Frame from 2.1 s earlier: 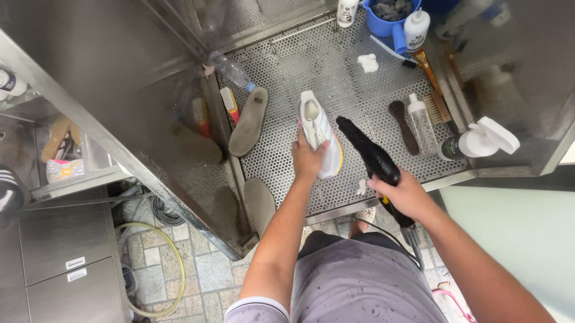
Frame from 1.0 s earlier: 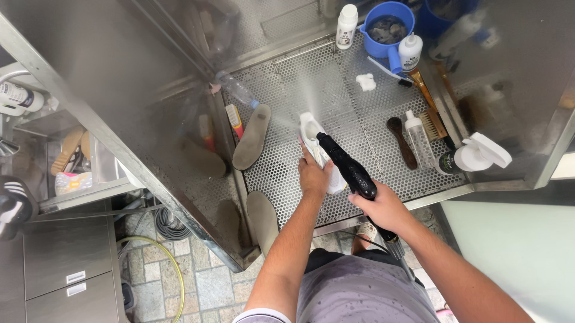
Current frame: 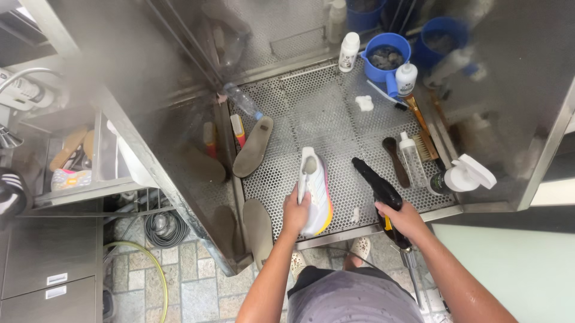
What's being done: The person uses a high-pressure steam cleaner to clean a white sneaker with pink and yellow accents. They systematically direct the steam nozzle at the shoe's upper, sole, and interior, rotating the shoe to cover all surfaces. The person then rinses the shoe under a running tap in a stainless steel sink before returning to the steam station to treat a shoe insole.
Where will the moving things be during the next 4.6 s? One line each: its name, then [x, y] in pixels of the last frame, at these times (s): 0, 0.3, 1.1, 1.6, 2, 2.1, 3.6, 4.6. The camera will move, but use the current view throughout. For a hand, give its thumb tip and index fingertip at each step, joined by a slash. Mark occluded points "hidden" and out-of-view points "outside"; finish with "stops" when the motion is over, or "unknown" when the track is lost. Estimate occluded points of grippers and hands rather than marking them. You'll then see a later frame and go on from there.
white sneaker with pink and yellow accents: [314, 193] [318, 198] [320, 188] [328, 182] [323, 181] [315, 183] [325, 184] [323, 186]
black steam gun with yellow trigger: [384, 194] [386, 189] [401, 178] [396, 181] [409, 179] [414, 181] [378, 204] [375, 205]
left hand: [310, 194]/[297, 181] [307, 200]/[306, 187] [297, 187]/[311, 181] [310, 189]/[352, 189] [311, 178]/[314, 171] [307, 180]/[310, 167] [347, 211]/[349, 177] [345, 211]/[345, 177]
right hand: [378, 204]/[381, 211] [377, 200]/[388, 193] [399, 197]/[407, 189] [393, 198]/[401, 192] [408, 200]/[410, 199] [417, 203]/[410, 200] [381, 223]/[388, 227] [378, 222]/[388, 229]

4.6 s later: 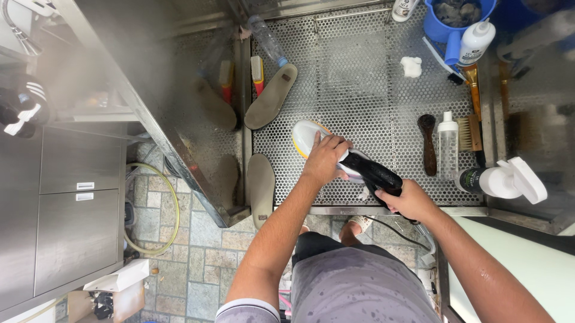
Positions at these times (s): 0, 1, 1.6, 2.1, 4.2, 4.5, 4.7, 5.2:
white sneaker with pink and yellow accents: [325, 151] [324, 149] [328, 159] [342, 161] outside outside outside outside
black steam gun with yellow trigger: [377, 177] [379, 180] [422, 202] [429, 184] hidden hidden hidden hidden
grey-beige insole: [261, 190] [261, 190] [261, 190] [261, 190] hidden hidden outside outside
left hand: [345, 180]/[350, 145] [343, 178]/[350, 142] [333, 181]/[335, 141] [321, 140]/[347, 134] outside outside outside outside
right hand: [377, 195]/[386, 202] [379, 201]/[384, 205] [419, 230]/[418, 220] [423, 213]/[421, 199] unknown

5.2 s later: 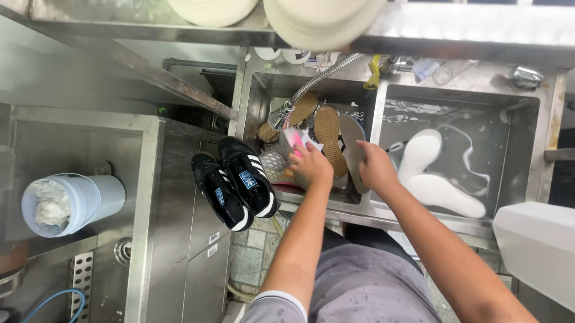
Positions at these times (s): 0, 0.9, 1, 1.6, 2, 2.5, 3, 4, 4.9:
white sneaker with pink and yellow accents: [299, 148] [304, 151] [305, 149] [303, 150] [311, 150] [319, 151] [316, 148] [318, 149] [321, 151]
grey-beige insole: [353, 153] [339, 122] [342, 118] [349, 115] stops
white sneaker with pink and yellow accents: [276, 168] [276, 168] [276, 168] [280, 169] [293, 173] [298, 175] [298, 175] [307, 179] [306, 176]
left hand: [318, 156]/[307, 144] [316, 165]/[305, 147] [318, 168]/[308, 148] [302, 172]/[299, 154] [299, 174]/[299, 160] [307, 186]/[306, 170] [305, 172]/[307, 167] [305, 173]/[306, 166] [307, 167]/[308, 144]
right hand: [364, 160]/[359, 138] [330, 164]/[344, 141] [332, 163]/[345, 141] [322, 175]/[308, 141] [319, 179]/[321, 145] [324, 169]/[322, 142] [328, 175]/[319, 145] [328, 162]/[324, 146] [385, 97]/[398, 73]

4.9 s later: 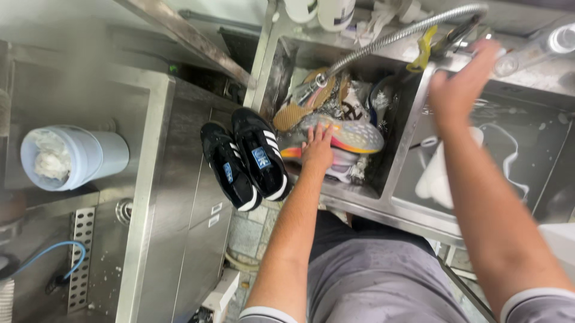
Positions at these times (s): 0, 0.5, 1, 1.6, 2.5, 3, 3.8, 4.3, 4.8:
white sneaker with pink and yellow accents: [343, 134] outside stops
grey-beige insole: hidden hidden hidden hidden [567, 320] [567, 320] outside outside outside
white sneaker with pink and yellow accents: [323, 160] [327, 151] outside stops
left hand: [326, 150]/[330, 124] [337, 161]/[338, 139] [311, 114]/[301, 79] [405, 219]/[407, 208] outside outside [560, 318]/[546, 308] outside/[538, 309] outside/[541, 305]
right hand: [434, 81]/[459, 53] [440, 124]/[451, 99] [446, 263]/[448, 251] outside outside outside outside outside outside

